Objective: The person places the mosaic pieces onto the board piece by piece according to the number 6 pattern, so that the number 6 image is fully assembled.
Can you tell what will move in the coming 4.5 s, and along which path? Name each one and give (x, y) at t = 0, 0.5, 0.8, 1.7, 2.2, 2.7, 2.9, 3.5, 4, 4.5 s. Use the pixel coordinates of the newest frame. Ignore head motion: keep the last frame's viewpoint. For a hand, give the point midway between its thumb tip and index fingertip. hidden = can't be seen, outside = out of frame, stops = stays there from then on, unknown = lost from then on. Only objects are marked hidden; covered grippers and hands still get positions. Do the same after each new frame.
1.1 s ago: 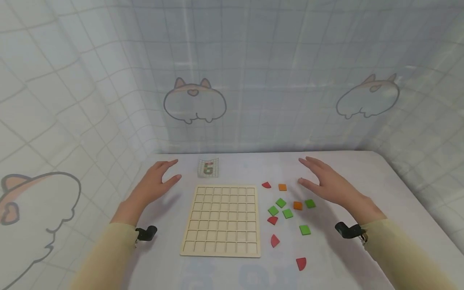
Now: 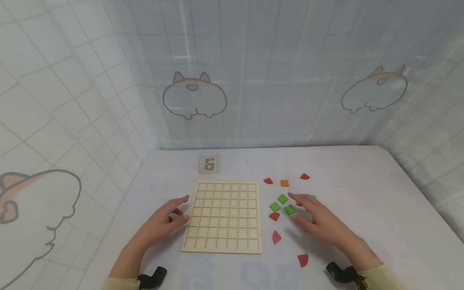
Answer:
red quarter-circle mosaic piece: (276, 237) (276, 237) (276, 237) (279, 239) (280, 241) (278, 237) (275, 224) (258, 201) (243, 195) (235, 195)
left hand: (182, 210) (186, 221) (185, 222) stops
right hand: (284, 209) (279, 225) (276, 232) (271, 246) (274, 246) (272, 242) (269, 230) (251, 206) (236, 199) (228, 198)

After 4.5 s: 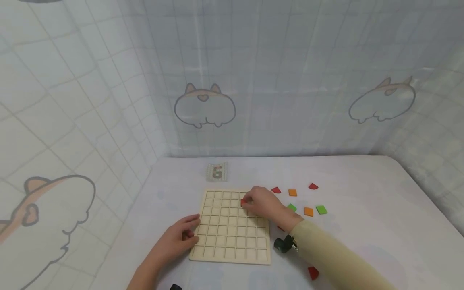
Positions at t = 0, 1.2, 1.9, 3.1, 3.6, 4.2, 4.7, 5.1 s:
orange square mosaic piece: (309, 211) hidden hidden (309, 211) (307, 209) (284, 202) (264, 200) (252, 201)
right hand: (236, 206) (260, 201) (289, 207) (304, 213) (302, 211) (277, 206) (256, 204) (244, 204)

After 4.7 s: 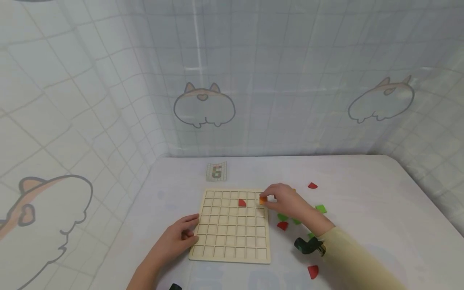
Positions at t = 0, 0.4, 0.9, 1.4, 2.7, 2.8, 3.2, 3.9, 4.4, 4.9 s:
orange square mosaic piece: (263, 200) (252, 201) (242, 202) (236, 202) stops
right hand: (255, 204) (244, 204) (234, 203) (228, 203) (226, 205) (227, 204) (241, 201) (269, 212) (278, 224) (279, 231)

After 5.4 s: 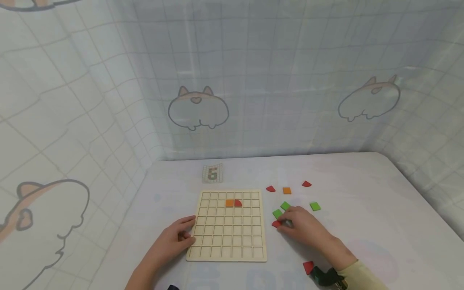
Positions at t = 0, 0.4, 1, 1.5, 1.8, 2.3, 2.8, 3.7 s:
red quarter-circle mosaic piece: (277, 224) (277, 225) (271, 215) (252, 204) (243, 202) (228, 202) (221, 204) hidden
right hand: (273, 230) (273, 230) (266, 219) (248, 208) (238, 205) (222, 205) (215, 206) unknown

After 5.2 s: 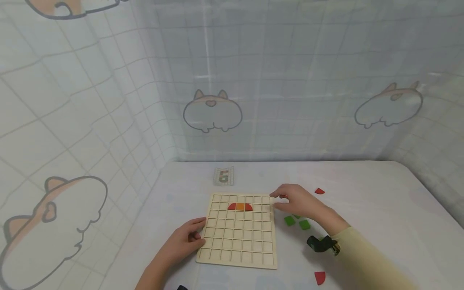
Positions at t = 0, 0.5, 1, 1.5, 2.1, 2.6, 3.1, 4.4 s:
green square mosaic piece: (304, 224) (304, 224) (304, 224) (305, 224) (305, 224) (299, 222) (285, 216) (235, 212)
right hand: (267, 203) (281, 207) (294, 218) (299, 228) (300, 231) (294, 227) (280, 221) (230, 217)

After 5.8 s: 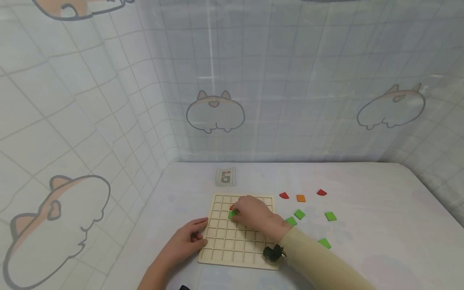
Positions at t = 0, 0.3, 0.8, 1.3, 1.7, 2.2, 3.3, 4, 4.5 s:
orange square mosaic piece: (301, 198) (301, 198) (301, 198) (301, 198) (301, 198) (301, 198) (301, 198) (287, 200) (269, 203)
right hand: (226, 219) (231, 216) (250, 209) (265, 205) (276, 203) (289, 201) (296, 202) (281, 203) (263, 207)

